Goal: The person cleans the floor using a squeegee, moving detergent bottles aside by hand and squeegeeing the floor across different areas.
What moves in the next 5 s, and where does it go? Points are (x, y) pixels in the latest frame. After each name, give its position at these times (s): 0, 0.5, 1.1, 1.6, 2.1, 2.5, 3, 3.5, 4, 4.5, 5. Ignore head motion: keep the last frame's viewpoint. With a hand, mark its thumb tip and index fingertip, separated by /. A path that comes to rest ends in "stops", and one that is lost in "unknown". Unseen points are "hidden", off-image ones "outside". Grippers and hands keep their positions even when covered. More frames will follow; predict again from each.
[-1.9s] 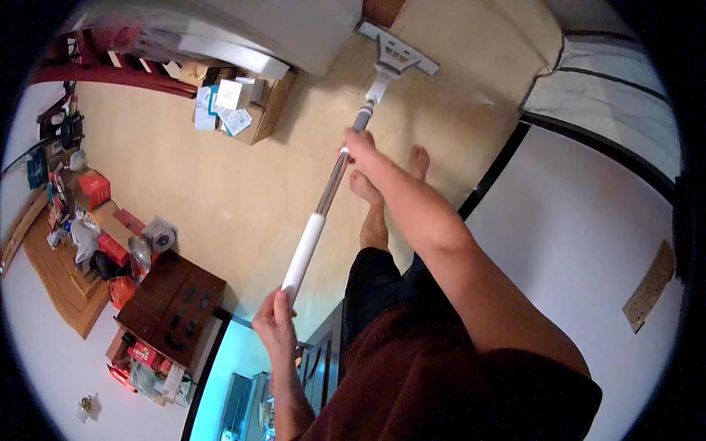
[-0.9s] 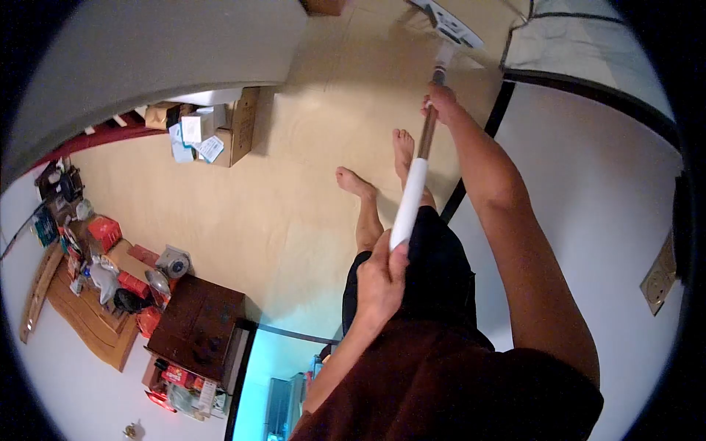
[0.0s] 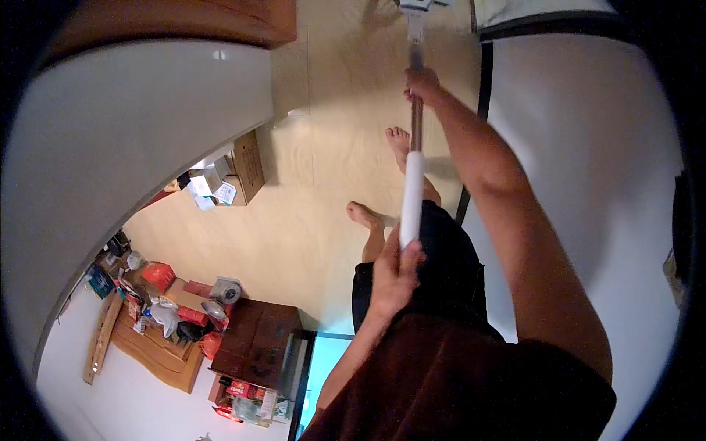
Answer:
white long-handled squeegee mop: (416, 119) (367, 258) (443, 190) (406, 269) (455, 201) (408, 279) (430, 260) (382, 305) (361, 328) (354, 329) (376, 290)
left hand: (413, 249)/(406, 233) (329, 378)/(326, 378) (431, 296)/(427, 302) (355, 390)/(348, 395) (444, 303)/(433, 307) (355, 396)/(349, 399) (410, 347)/(402, 348) (325, 382)/(317, 381) (331, 379)/(327, 378) (317, 400)/(313, 402) (359, 353)/(356, 347)
right hand: (401, 77)/(404, 83) (358, 255)/(361, 251) (430, 139)/(432, 146) (394, 272)/(395, 277) (444, 150)/(444, 155) (396, 282)/(399, 282) (428, 213)/(427, 219) (368, 296)/(370, 292) (368, 301)/(368, 301) (344, 327)/(348, 324) (384, 236)/(382, 244)

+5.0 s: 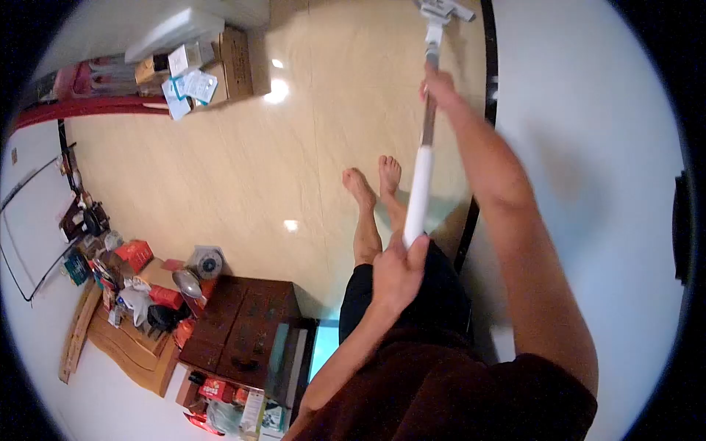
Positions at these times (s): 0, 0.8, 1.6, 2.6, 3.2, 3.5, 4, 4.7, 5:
white long-handled squeegee mop: (428, 122) (348, 185) (259, 240) (224, 161) (222, 253) (208, 234) (165, 272) (101, 283) (95, 271)
left hand: (416, 245)/(404, 243) (336, 323)/(346, 323) (246, 369)/(257, 380) (222, 316)/(235, 319) (212, 378)/(225, 386) (185, 323)/(193, 322) (139, 327)/(145, 327) (80, 318)/(84, 318) (73, 305)/(76, 305)
right hand: (420, 69)/(418, 87) (344, 138)/(346, 152) (263, 245)/(267, 249) (238, 174)/(240, 179) (234, 263)/(238, 265) (233, 193)/(239, 196) (191, 232)/(197, 232) (120, 248)/(123, 244) (116, 237)/(120, 235)

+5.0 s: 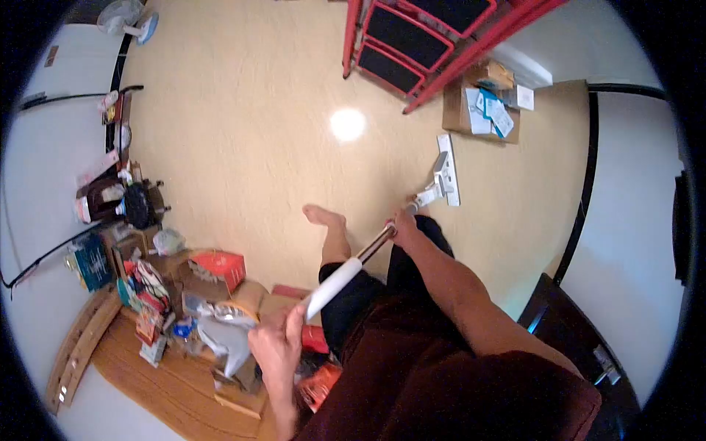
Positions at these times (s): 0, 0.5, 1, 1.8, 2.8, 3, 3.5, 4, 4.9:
white long-handled squeegee mop: (382, 237) (235, 227) (191, 193) (225, 119) (220, 148) (212, 168) (184, 108) (180, 222) (150, 228)
left hand: (300, 304)/(293, 308) (140, 295)/(151, 301) (102, 245)/(111, 256) (171, 194)/(181, 199) (148, 256)/(158, 274) (143, 275)/(154, 290) (150, 170)/(158, 174) (164, 334)/(170, 343) (135, 323)/(141, 327)
right hand: (390, 206)/(390, 208) (264, 201)/(266, 204) (224, 180)/(229, 182) (243, 102)/(248, 106) (217, 160)/(223, 163) (210, 185)/(217, 188) (207, 86)/(209, 93) (184, 236)/(188, 238) (159, 243)/(160, 247)

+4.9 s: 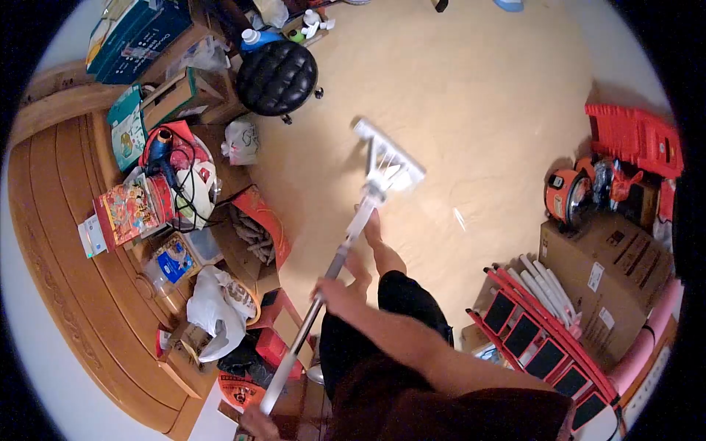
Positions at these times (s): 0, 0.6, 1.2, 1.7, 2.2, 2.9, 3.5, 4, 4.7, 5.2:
white long-handled squeegee mop: (335, 265) (356, 171) (356, 185) (341, 289) (426, 170) (296, 288) (319, 320) (328, 349) (355, 376) (367, 327)
left hand: (255, 397)/(262, 402) (310, 292)/(319, 292) (333, 315)/(345, 326) (299, 408)/(307, 412) (383, 256)/(377, 255) (273, 428)/(281, 431) outside (338, 424)/(352, 426) outside (366, 396)/(368, 386)
right hand: (319, 283)/(315, 285) (365, 139)/(364, 147) (350, 144)/(354, 152) (334, 300)/(349, 278) (438, 127)/(437, 136) (286, 302)/(290, 304) (319, 330)/(326, 320) (319, 313)/(326, 312) (357, 381)/(363, 379) (361, 276)/(365, 279)

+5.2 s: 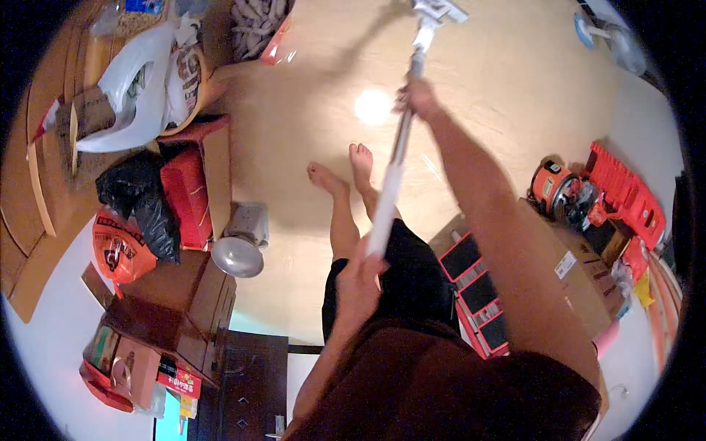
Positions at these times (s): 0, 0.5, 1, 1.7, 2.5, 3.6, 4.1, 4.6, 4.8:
white long-handled squeegee mop: (403, 132) (339, 230) (458, 179) (324, 280) (289, 301) (302, 305) (311, 306) (336, 295) (375, 269)
left hand: (369, 261)/(370, 245) (304, 394)/(293, 393) (422, 287)/(413, 272) (282, 391)/(285, 391) (282, 407)/(292, 412) (302, 410)/(311, 418) (302, 387)/(309, 392) (313, 373)/(316, 375) (345, 352)/(344, 348)
right hand: (404, 78)/(398, 90) (333, 240)/(333, 245) (464, 126)/(459, 131) (312, 282)/(313, 281) (281, 312)/(286, 308) (296, 312)/(300, 309) (310, 261)/(313, 262) (339, 255)/(338, 255) (377, 207)/(376, 212)

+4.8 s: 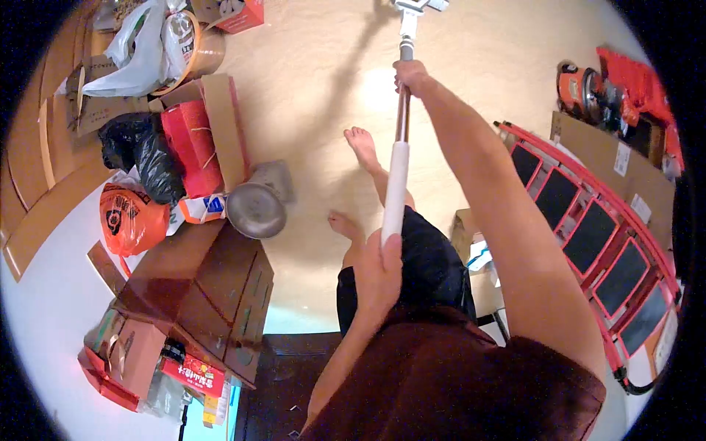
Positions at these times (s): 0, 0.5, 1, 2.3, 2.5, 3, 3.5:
white long-handled squeegee mop: (403, 114) (350, 271) (323, 272) (375, 268) (370, 306) (456, 224) (381, 305)
left hand: (389, 245)/(389, 246) (324, 391)/(324, 395) (344, 357)/(352, 358) (363, 364)/(364, 369) (343, 406)/(347, 410) (427, 309)/(424, 314) (328, 391)/(328, 393)
right hand: (387, 68)/(389, 78) (338, 282)/(338, 278) (304, 229)/(312, 241) (370, 237)/(369, 237) (361, 312)/(362, 309) (456, 166)/(454, 173) (369, 304)/(368, 302)

